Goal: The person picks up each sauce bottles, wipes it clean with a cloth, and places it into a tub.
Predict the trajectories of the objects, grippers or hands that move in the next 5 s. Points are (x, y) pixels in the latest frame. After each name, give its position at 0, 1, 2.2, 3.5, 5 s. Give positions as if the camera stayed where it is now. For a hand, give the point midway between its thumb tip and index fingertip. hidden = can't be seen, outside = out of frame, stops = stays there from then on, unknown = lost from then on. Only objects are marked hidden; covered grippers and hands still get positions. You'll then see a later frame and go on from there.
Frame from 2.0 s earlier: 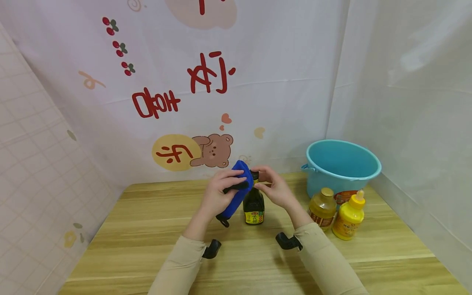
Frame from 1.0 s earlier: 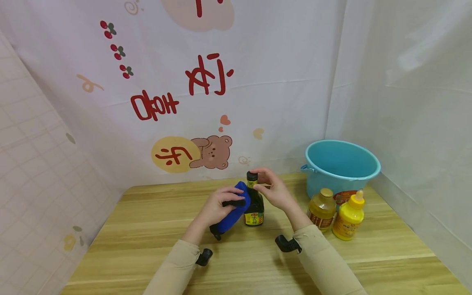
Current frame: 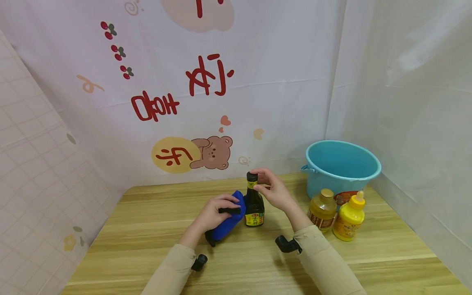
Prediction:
blue and black cloth: (228, 219) (227, 223) (225, 223) (233, 216) (228, 228)
left hand: (237, 212) (236, 217) (234, 215) (241, 209) (236, 223)

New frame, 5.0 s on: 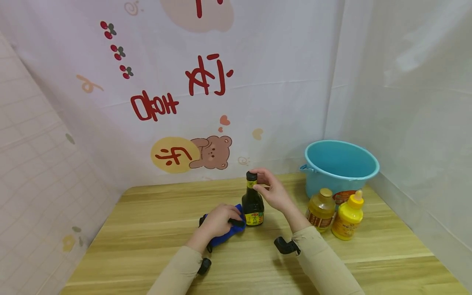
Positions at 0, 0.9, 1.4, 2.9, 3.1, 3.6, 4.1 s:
blue and black cloth: (227, 228) (226, 228) (224, 227) (226, 212) (230, 205) (239, 197) (236, 210)
left hand: (235, 222) (236, 223) (235, 221) (232, 201) (236, 194) (246, 189) (244, 202)

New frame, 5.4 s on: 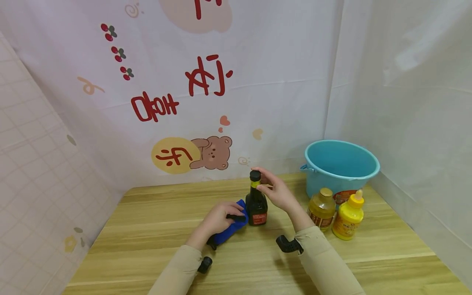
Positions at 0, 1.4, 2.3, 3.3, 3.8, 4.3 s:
blue and black cloth: (230, 224) (230, 199) (237, 207) (231, 217) (229, 222) (229, 225)
left hand: (239, 219) (237, 191) (244, 200) (240, 210) (238, 215) (239, 220)

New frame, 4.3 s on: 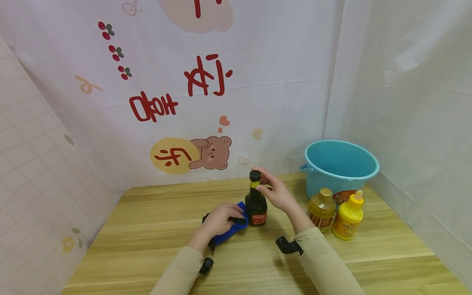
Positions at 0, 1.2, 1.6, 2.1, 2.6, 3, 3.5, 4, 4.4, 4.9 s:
blue and black cloth: (229, 225) (228, 227) (228, 223) (226, 222) (224, 222) (220, 218) (227, 216) (235, 221) (225, 223) (215, 226)
dark soy sauce bottle: (256, 203) (256, 204) (256, 203) (256, 202) (255, 203) (260, 200) (277, 175) (323, 142) (349, 141) (349, 160)
left hand: (239, 221) (239, 222) (236, 217) (234, 214) (231, 213) (225, 207) (231, 205) (241, 212) (231, 214) (221, 217)
right hand: (255, 178) (255, 178) (253, 176) (251, 179) (251, 180) (259, 177) (285, 148) (345, 109) (369, 111) (360, 134)

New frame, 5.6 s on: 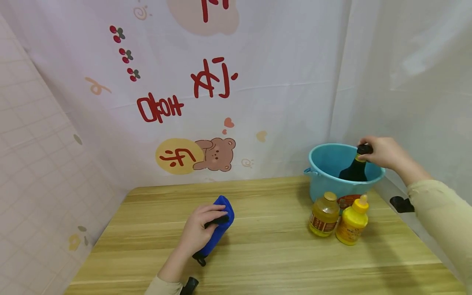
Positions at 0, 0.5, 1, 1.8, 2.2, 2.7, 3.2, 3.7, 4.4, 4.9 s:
blue and black cloth: (216, 229) (216, 232) (216, 232) (217, 235) (218, 235) (219, 234) (225, 231) (231, 229) stops
left hand: (223, 220) (223, 223) (223, 224) (224, 227) (226, 227) (227, 226) (232, 223) (238, 222) stops
right hand: (362, 153) (363, 159) (360, 159) (358, 157) (356, 152) (356, 152) (346, 164) (331, 183) (323, 201) (323, 204)

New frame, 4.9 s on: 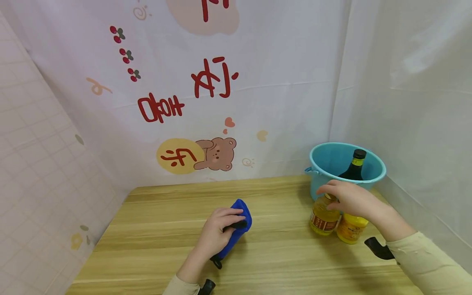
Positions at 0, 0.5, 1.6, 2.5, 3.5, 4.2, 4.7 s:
blue and black cloth: (234, 232) (234, 233) (235, 231) (235, 230) (235, 216) (237, 210) (239, 205)
clear bottle of golden oil: (325, 216) (326, 215) (293, 211) (263, 210) (260, 209) stops
left hand: (241, 224) (241, 225) (242, 224) (242, 222) (240, 207) (242, 200) (246, 195)
right hand: (324, 204) (326, 205) (295, 196) (260, 196) stops

